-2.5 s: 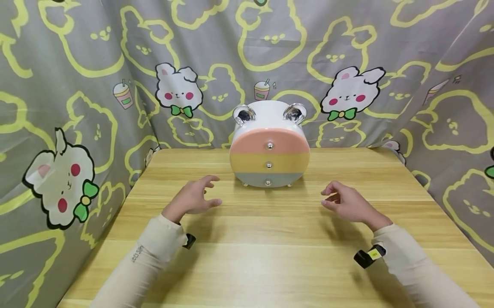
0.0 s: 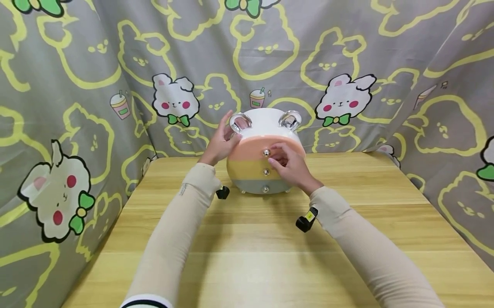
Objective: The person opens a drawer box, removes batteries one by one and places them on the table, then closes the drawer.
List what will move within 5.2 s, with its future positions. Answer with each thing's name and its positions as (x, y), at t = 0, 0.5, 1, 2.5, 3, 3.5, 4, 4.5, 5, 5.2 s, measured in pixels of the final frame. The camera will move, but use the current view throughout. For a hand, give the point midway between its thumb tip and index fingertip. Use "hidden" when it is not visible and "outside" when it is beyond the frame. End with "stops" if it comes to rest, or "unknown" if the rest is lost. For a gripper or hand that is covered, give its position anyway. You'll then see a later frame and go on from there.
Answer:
pink drawer with silver knob: (266, 149) (265, 149) (265, 149) (267, 158) (266, 160) (267, 164) stops
right hand: (269, 155) (262, 153) (263, 152) (266, 164) (266, 169) (266, 176) (265, 179) (266, 181) stops

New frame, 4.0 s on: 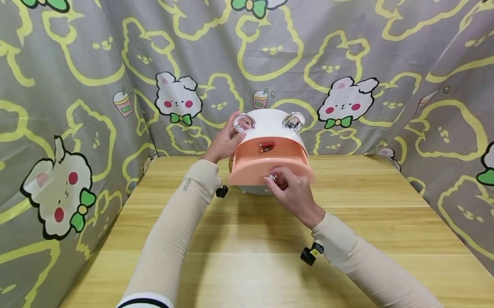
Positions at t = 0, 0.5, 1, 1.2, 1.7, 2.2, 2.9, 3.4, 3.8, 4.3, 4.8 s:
right hand: (269, 179) (269, 181) (269, 183) (269, 184) (269, 186) (269, 186) (275, 178) (279, 157) (277, 137) (278, 140) (280, 145)

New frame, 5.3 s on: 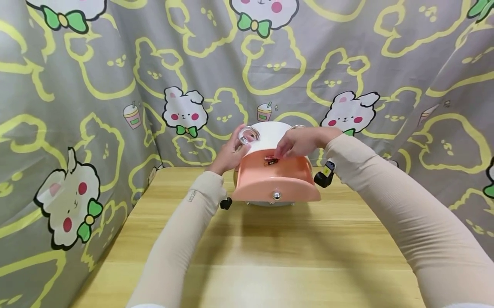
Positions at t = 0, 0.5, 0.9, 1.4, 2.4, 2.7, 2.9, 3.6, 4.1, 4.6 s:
red battery: (271, 157) (271, 157) (270, 159) (270, 159) (271, 160) (272, 160) (272, 161) (277, 169) stops
black battery: (272, 162) (272, 162) hidden hidden hidden (283, 174) hidden hidden hidden hidden
right hand: (282, 158) (279, 161) (275, 164) (275, 169) (274, 170) (275, 170) (277, 173) (281, 182) (278, 178) (279, 178)

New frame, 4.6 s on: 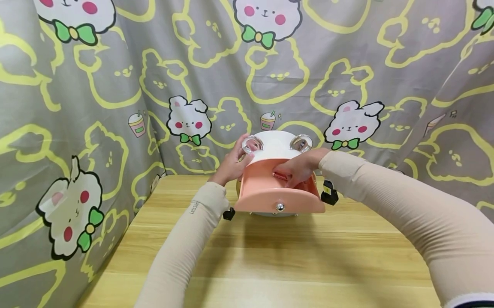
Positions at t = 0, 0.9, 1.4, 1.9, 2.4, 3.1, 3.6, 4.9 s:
red battery: (280, 176) (283, 180) (286, 175) (287, 173) (289, 172) (292, 171) (295, 171) (306, 166)
right hand: (282, 188) (288, 190) (294, 180) unknown

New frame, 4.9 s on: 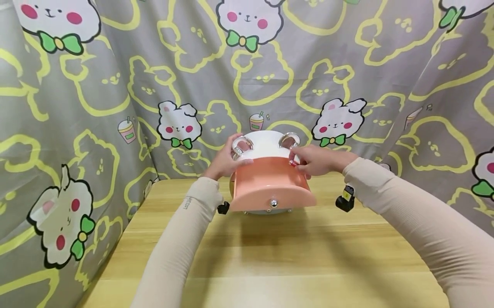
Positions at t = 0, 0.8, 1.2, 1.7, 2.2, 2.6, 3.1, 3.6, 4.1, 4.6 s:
red battery: (294, 163) (303, 163) (306, 164) (310, 166) (314, 171) (317, 178) (319, 180) (322, 185) (323, 193) (324, 197)
right hand: (295, 167) (302, 167) (306, 168) (310, 169) (313, 175) (317, 182) (319, 185) (321, 189) (322, 196) (324, 200)

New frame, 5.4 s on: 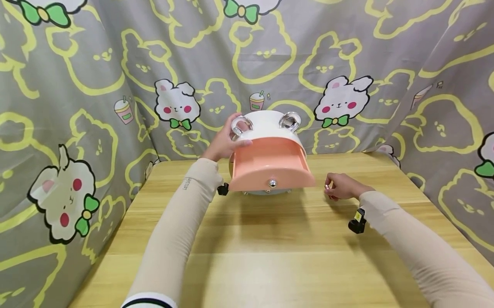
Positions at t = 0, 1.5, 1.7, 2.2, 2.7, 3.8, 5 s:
red battery: (328, 187) (330, 198) stops
right hand: (328, 191) (328, 200) (329, 200) (329, 185) (321, 164) (295, 154) (280, 171)

